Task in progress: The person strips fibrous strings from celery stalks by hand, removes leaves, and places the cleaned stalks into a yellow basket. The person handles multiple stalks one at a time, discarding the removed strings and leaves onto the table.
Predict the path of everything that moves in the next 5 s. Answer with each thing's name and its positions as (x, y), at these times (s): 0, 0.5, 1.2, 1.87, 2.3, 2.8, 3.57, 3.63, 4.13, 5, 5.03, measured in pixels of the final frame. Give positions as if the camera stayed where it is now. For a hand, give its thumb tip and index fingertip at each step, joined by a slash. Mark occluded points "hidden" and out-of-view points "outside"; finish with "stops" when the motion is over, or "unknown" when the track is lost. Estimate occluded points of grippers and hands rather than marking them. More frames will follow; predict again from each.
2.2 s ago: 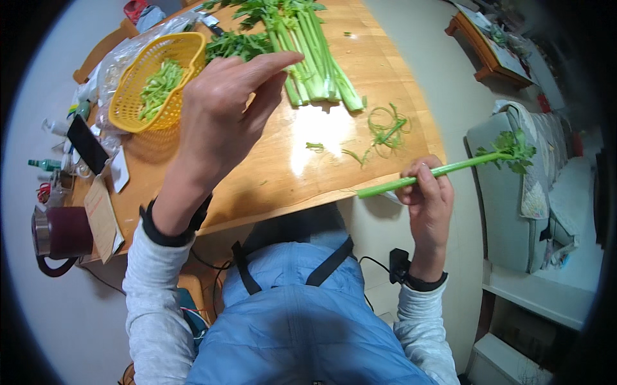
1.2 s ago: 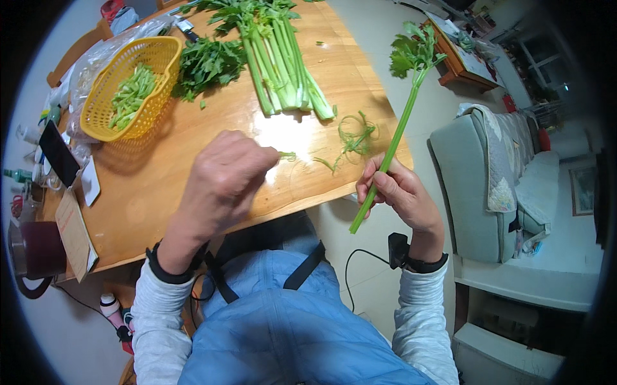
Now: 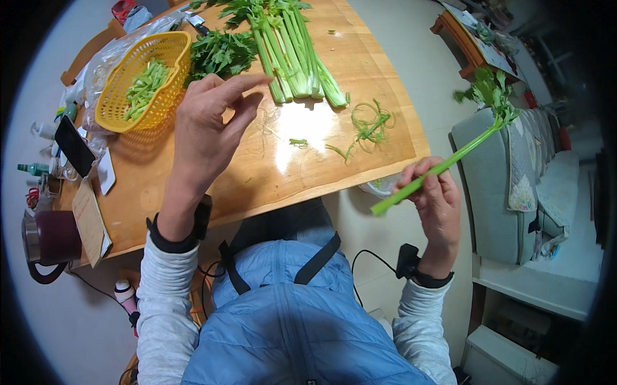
leafy celery stalk: (458, 156) (436, 167) (434, 182) (465, 181) (458, 168) (427, 190) (355, 213) (357, 217) (383, 206) (387, 208) (382, 206)
short celery piece: hidden hidden hidden (297, 153) (253, 113) hidden hidden hidden hidden hidden hidden
left hand: (258, 118)/(270, 74) (334, 192)/(338, 204) (339, 192)/(347, 170) (291, 151)/(300, 135) (236, 113)/(242, 92) (317, 184)/(320, 156) (326, 191)/(334, 176) (326, 192)/(334, 177) (309, 182)/(315, 174) (265, 124)/(262, 104) (272, 126)/(270, 102)
right hand: (432, 173)/(416, 170) (393, 180)/(378, 170) (402, 183)/(387, 171) (439, 175)/(423, 169) (397, 174)/(377, 158) (388, 183)/(366, 167) (363, 198)/(350, 183) (367, 194)/(351, 183) (425, 164)/(409, 158) (397, 183)/(380, 167) (386, 184)/(370, 169)

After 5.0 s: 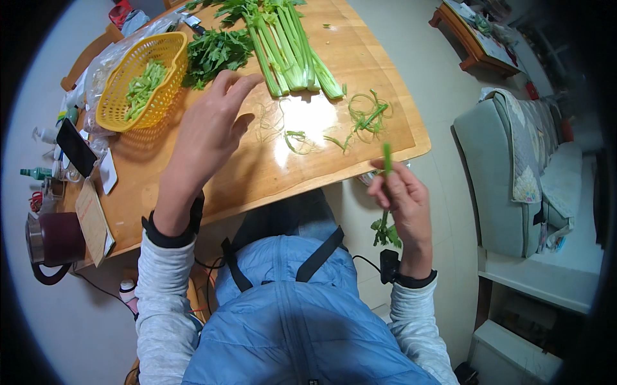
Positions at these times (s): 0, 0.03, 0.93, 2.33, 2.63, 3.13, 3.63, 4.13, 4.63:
leafy celery stalk: (387, 197) (381, 196) (379, 208) (366, 215) (326, 207) (343, 202) (367, 200) (416, 208) (370, 198)
left hand: (261, 117)/(257, 97) (267, 118)/(264, 94) (316, 182)/(315, 159) (304, 185)/(308, 170) (284, 153)/(291, 141) (292, 187)/(298, 176) (274, 176)/(277, 168) (237, 119)/(238, 102) (263, 124)/(291, 97)
right hand: (395, 172)/(378, 156) (385, 173)/(368, 158) (333, 183)/(329, 159) (331, 193)/(319, 170) (329, 200)/(306, 194) (346, 183)/(326, 173) (389, 160)/(375, 149) (448, 179)/(443, 166) (375, 182)/(357, 172)

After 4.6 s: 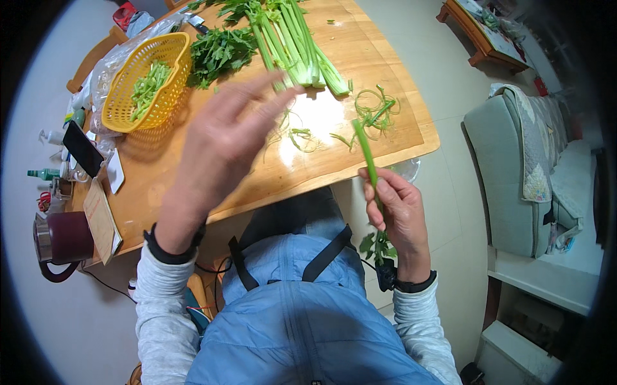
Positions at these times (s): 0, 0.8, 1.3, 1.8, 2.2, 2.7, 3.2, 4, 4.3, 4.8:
leafy celery stalk: (377, 197) (347, 209) (351, 211) (356, 213) (341, 213) (340, 217) (362, 206) (403, 221) (402, 223) (416, 232)
left hand: (265, 123)/(292, 94) (304, 172)/(306, 164) (300, 181)/(314, 161) (132, 89)/(131, 65) (295, 190)/(302, 163) (293, 195)/(298, 181) (281, 188)/(289, 175) (221, 117)/(226, 98) (292, 133)/(285, 123) (375, 106)/(367, 81)
right hand: (382, 181)/(364, 170) (349, 198)/(327, 188) (353, 201)/(330, 191) (357, 202)/(335, 194) (347, 199)/(319, 194) (339, 185)/(313, 186) (385, 155)/(363, 154) (434, 170)/(421, 160) (433, 174)/(420, 165) (448, 191)/(438, 180)

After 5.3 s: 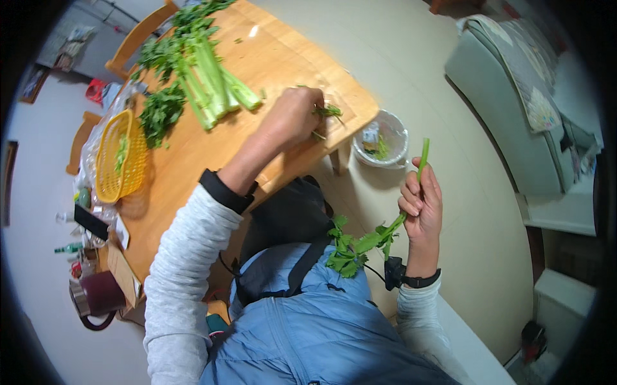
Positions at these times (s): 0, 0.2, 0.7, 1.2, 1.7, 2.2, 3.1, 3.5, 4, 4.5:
leafy celery stalk: (398, 220) (409, 223) (419, 221) (408, 218) (336, 203) (244, 219) (245, 226) (239, 222) (233, 223) (257, 209)
tangle of celery strings: (326, 113) (382, 96) (396, 110) (386, 142) hidden hidden hidden hidden hidden hidden
left hand: (319, 116)/(320, 106) (372, 95)/(374, 88) (415, 72)/(413, 65) (375, 57)/(380, 54) (267, 158)/(273, 142) (198, 178)/(192, 166) (78, 158)/(89, 151) (174, 174)/(168, 153) (199, 176)/(191, 164) (198, 185)/(188, 179)
right hand: (428, 169)/(416, 161) (441, 175)/(429, 167) (449, 178)/(440, 170) (429, 162)/(404, 158) (310, 144)/(288, 155) (213, 175)/(205, 178) (216, 171)/(209, 175) (214, 171)/(207, 180) (216, 165)/(212, 182) (239, 132)/(234, 147)

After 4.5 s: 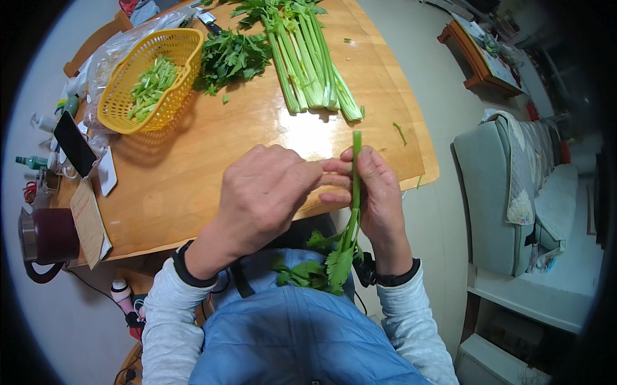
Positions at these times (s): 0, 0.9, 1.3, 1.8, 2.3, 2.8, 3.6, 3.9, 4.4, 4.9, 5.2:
leafy celery stalk: (351, 226) (369, 212) (376, 227) (388, 237) (402, 235) (386, 224) (327, 235) (350, 214) (366, 214) (371, 210) (381, 214)
left hand: (310, 180)/(311, 171) (287, 166)/(298, 140) (304, 193)/(312, 182) (309, 201)/(307, 182) (245, 151)/(249, 135) (186, 89)/(178, 54) (287, 216)/(286, 206) (265, 220)/(265, 216) (247, 156)/(245, 141) (262, 167)/(279, 141) (283, 183)/(283, 177)
right hand: (369, 149)/(345, 155) (344, 199)/(332, 183) (329, 204)/(321, 183) (325, 208)/(320, 182) (339, 205)/(335, 180) (324, 204)/(317, 178) (323, 211)/(303, 204) (355, 182)/(336, 175) (368, 189)/(349, 178) (326, 194)/(317, 182) (315, 198)/(310, 180)

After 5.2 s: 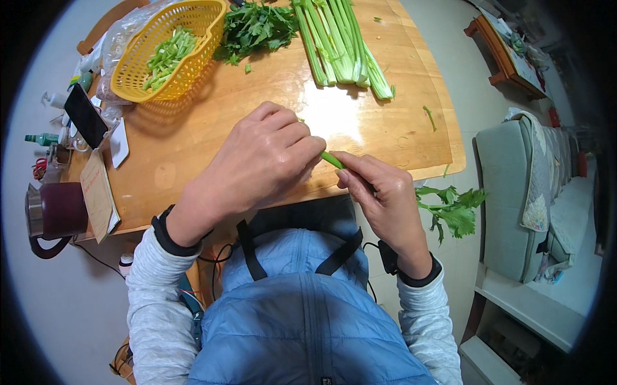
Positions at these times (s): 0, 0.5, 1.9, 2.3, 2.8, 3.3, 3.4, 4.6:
leafy celery stalk: (410, 199) (410, 212) (368, 192) (374, 197) (369, 199) (356, 176) (354, 176) (355, 207)
left hand: (308, 157)/(308, 150) (316, 160)/(316, 140) (296, 158)/(289, 149) (264, 143)/(284, 114) (320, 163)/(337, 143) (324, 144)/(336, 139) (321, 140)/(334, 137) (314, 164)/(321, 146)
right hand: (341, 175)/(337, 156) (339, 175)/(337, 153) (380, 137)/(360, 133) (374, 157)/(345, 159) (350, 162)/(334, 175) (339, 172)/(325, 168) (338, 172)/(325, 169) (345, 170)/(320, 171)

